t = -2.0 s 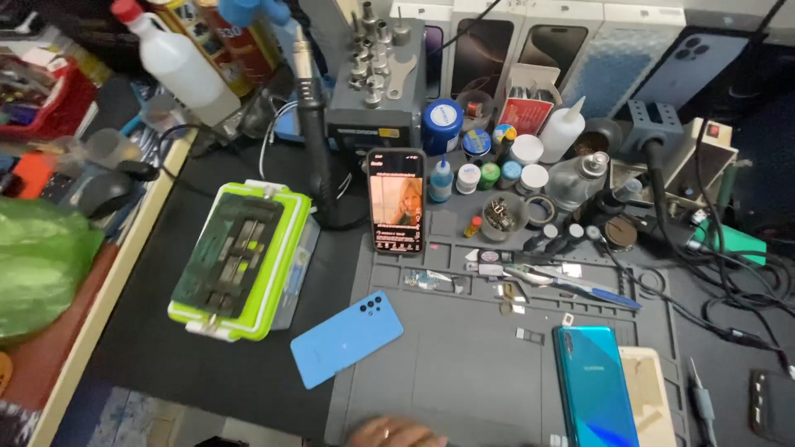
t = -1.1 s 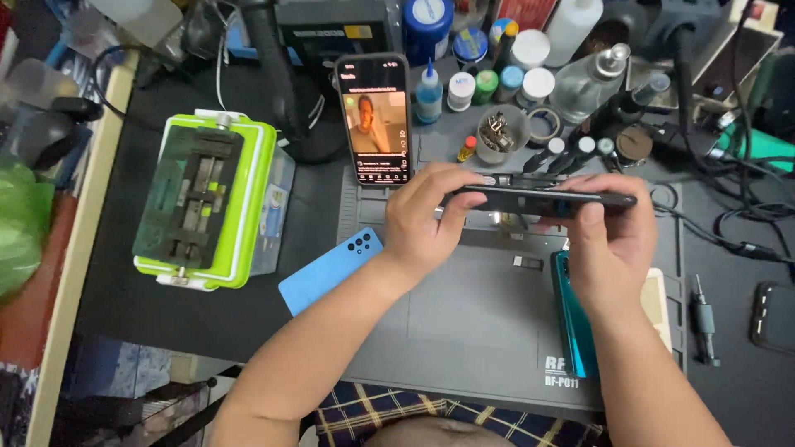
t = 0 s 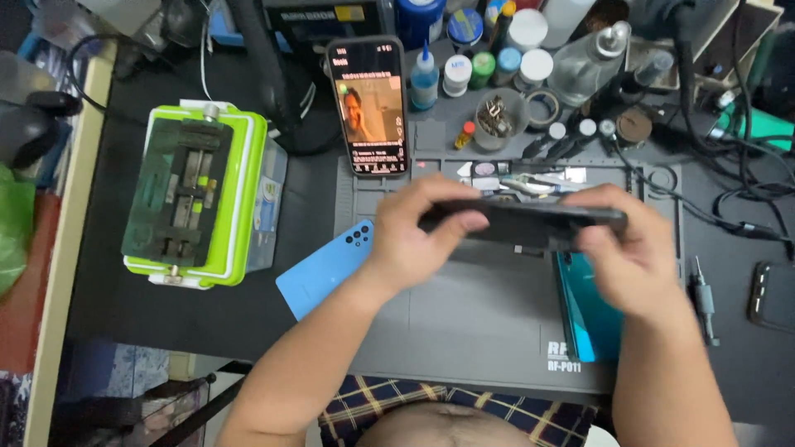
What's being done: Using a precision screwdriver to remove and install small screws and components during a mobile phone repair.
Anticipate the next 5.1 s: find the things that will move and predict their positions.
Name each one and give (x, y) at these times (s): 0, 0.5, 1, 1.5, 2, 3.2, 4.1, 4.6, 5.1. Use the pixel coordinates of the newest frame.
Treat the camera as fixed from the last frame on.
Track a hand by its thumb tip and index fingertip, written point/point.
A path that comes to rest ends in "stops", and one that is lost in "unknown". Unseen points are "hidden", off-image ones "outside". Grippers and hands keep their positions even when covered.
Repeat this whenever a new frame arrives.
black smartphone: (524, 221) (495, 205) (411, 193) (420, 199) (445, 211) (498, 255) (440, 300) (385, 317) (390, 335)
left hand: (483, 219)/(473, 195) (442, 186)/(371, 76) (370, 154)/(388, 146) (396, 167)/(389, 126) (441, 184)/(431, 171) (438, 196)/(465, 210) (425, 275)/(445, 235) (366, 286)/(351, 258) (350, 294)/(362, 276)
right hand: (587, 232)/(567, 214) (528, 258)/(527, 245) (533, 241)/(544, 239) (491, 253)/(498, 259) (490, 271)/(496, 253) (551, 250)/(544, 225) (648, 300)/(639, 299) unknown

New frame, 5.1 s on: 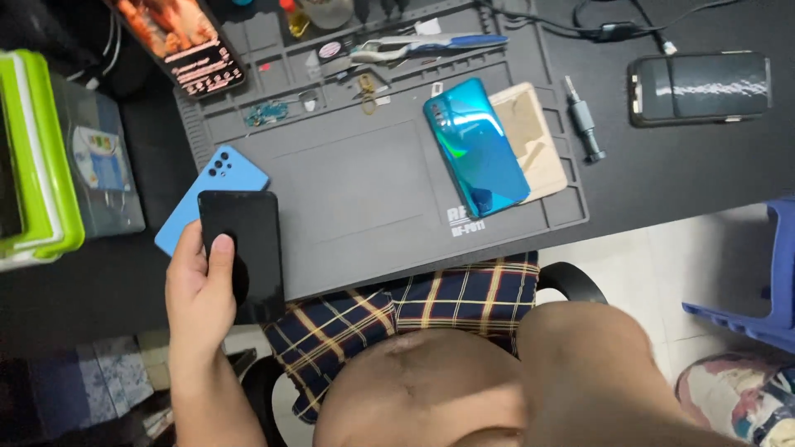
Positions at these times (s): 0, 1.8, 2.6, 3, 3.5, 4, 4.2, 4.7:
black smartphone: (244, 256) hidden (585, 111) stops
light blue smartphone: (205, 199) (255, 211) (202, 201) (190, 211) stops
teal phone back cover with black inner side: (476, 148) (476, 148) (473, 151) (369, 186) (294, 217) (225, 196) (218, 198) (209, 203)
teal phone body with orange flex cables: hidden hidden hidden (440, 149) (440, 149) (460, 152) (460, 149) (359, 197)
left hand: (217, 236)/(228, 215) (282, 246)/(215, 199) (223, 228)/(172, 192) (289, 234)/(257, 201) (282, 234)/(284, 254) (195, 197)/(186, 168) (252, 213)/(221, 180) (349, 249)/(339, 229)

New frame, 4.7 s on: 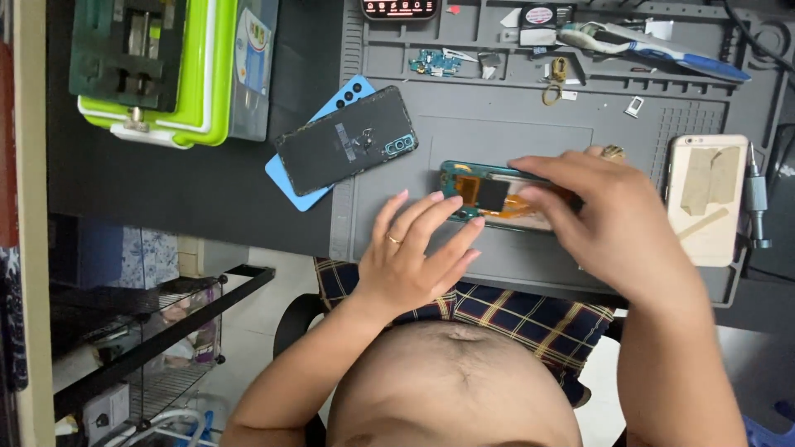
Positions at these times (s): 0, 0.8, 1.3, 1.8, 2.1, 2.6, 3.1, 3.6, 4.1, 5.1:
grey precision screwdriver: (757, 196) (757, 196) (757, 196) (764, 175) (666, 209) (625, 199) (622, 194) (588, 187) (580, 186) (592, 198)
left hand: (475, 245)/(479, 223) (473, 246)/(476, 228) (488, 249)/(489, 233) (481, 248)/(484, 245) (482, 258)/(485, 255) (481, 268)/(483, 263) (479, 267)/(478, 263) (471, 262)/(471, 261) stops
right hand: (523, 193)/(516, 165) outside (742, 202)/(766, 198) (769, 202)/(757, 184) (645, 192)/(649, 194) (617, 190)/(613, 192) (599, 187)/(630, 175) (581, 187)/(588, 179) (592, 202)/(574, 197) (576, 194)/(631, 225)

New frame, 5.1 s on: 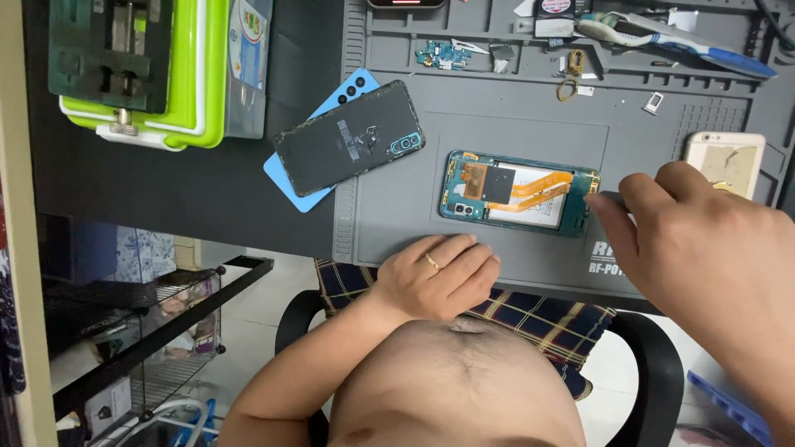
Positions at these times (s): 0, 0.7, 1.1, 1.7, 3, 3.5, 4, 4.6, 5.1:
grey precision screwdriver: (615, 201) (607, 204) (653, 232) (646, 236) (608, 217) (612, 222) stops
left hand: (489, 266)/(490, 263) (522, 246)/(535, 212) (573, 185)/(577, 169) (538, 232)/(567, 170) (539, 229)/(555, 177) (540, 229)/(557, 179) (540, 228)/(560, 180) (541, 231)/(567, 177) (536, 231)/(572, 173)
right hand: (596, 196)/(654, 229) (596, 211)/(632, 216) (633, 229)/(643, 221) (628, 229)/(630, 219) (614, 228)/(600, 200) (602, 236)/(619, 224) (595, 224)/(637, 238) (596, 223)/(642, 225) (600, 227)/(631, 220)

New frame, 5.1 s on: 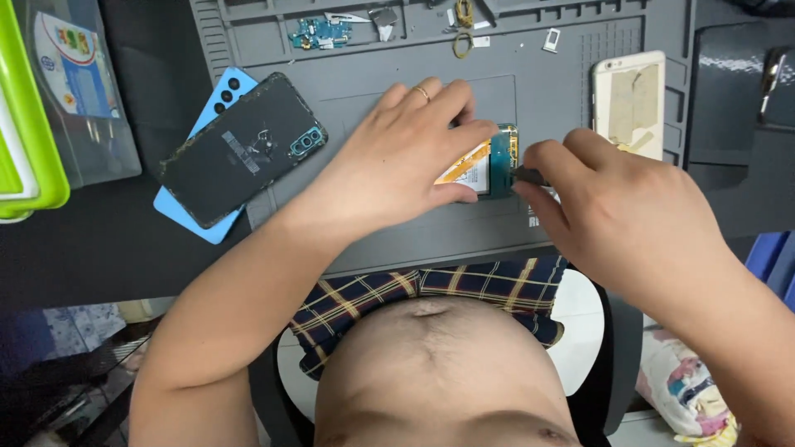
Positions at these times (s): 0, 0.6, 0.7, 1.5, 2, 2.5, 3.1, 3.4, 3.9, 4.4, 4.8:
grey precision screwdriver: (537, 178) (574, 173) (572, 173) (555, 175) (554, 175) (551, 175) (555, 173) (531, 172) (541, 174) (539, 173) (546, 175)
right hand: (524, 184)/(551, 170) (550, 177)/(567, 172) (551, 177)/(566, 169) (536, 173)/(561, 174) (533, 173)/(557, 168) (535, 169)/(557, 176) (543, 175)/(550, 183) (535, 173)/(554, 182) (542, 178)/(541, 168) (540, 181)/(540, 159) (545, 182)/(534, 152)

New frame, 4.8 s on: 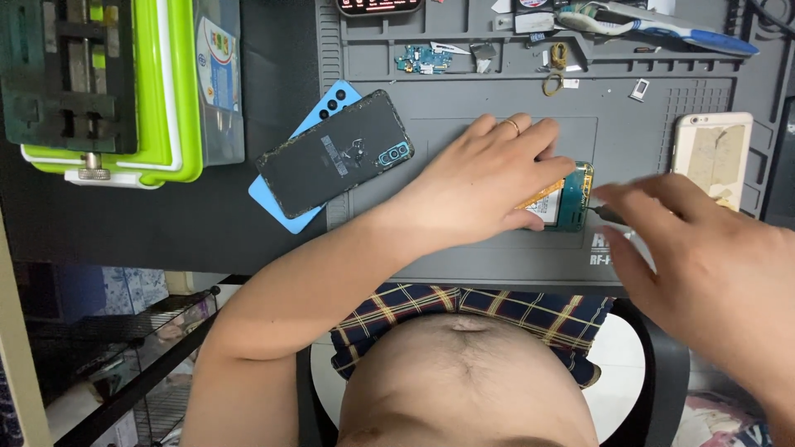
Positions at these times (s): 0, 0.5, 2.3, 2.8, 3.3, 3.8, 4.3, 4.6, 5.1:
grey precision screwdriver: (617, 216) (619, 218) (618, 213) (617, 210) (667, 219) (656, 262) (681, 207) (669, 206) (552, 173)
right hand: (616, 223)/(608, 193) (621, 219)/(620, 212) (608, 222)/(651, 231) (607, 216)/(643, 216) (645, 211)/(643, 209) (638, 253)/(637, 243) (657, 200)/(657, 188) (648, 201)/(650, 186) (535, 171)/(535, 160)

